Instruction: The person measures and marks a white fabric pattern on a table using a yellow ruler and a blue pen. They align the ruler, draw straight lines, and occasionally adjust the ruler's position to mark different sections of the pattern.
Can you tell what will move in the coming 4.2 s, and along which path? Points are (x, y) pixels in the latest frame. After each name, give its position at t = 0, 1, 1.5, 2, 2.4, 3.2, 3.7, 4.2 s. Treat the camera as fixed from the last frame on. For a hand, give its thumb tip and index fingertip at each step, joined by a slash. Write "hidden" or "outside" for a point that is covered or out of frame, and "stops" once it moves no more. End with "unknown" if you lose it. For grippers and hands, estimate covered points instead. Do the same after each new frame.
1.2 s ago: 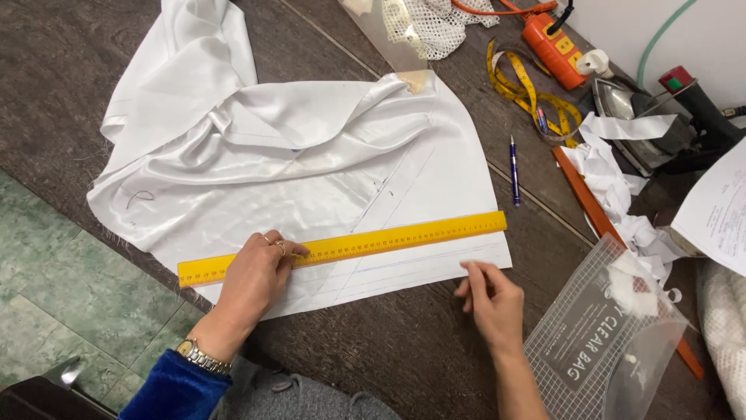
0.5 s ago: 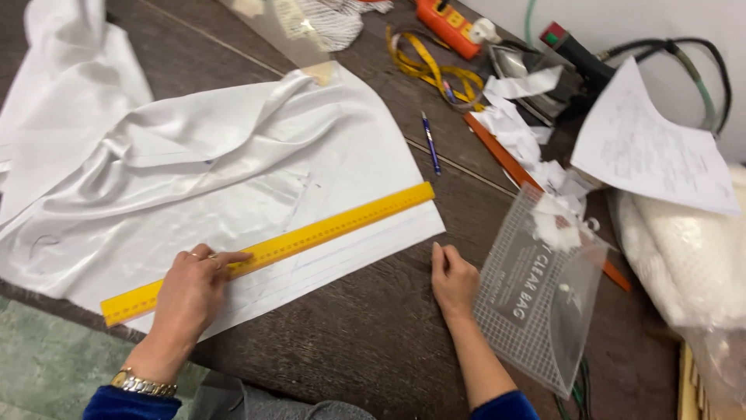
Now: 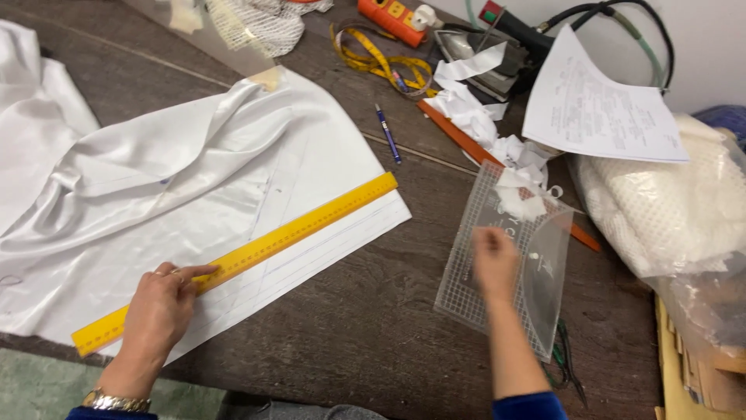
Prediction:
clear plastic pouch with grid print: (506, 259) (529, 248) (603, 115) (577, 108) stops
green-handled scissors: (556, 335) (556, 335) (556, 335) (556, 335) (555, 311) (480, 269) (447, 267) (445, 265)
left hand: (187, 282)/(213, 269) (183, 280)/(202, 270) (187, 279)/(205, 267) (191, 278)/(209, 265) (193, 278)/(213, 264) (201, 273)/(226, 263) (213, 276)/(198, 274) (171, 285)/(227, 265)
right hand: (477, 232)/(476, 236) (623, 251)/(624, 239) (679, 173)/(667, 181) (560, 310)/(562, 295) (545, 342)/(554, 310) (472, 283)/(490, 271) (445, 275)/(473, 280) (443, 277)/(470, 283)

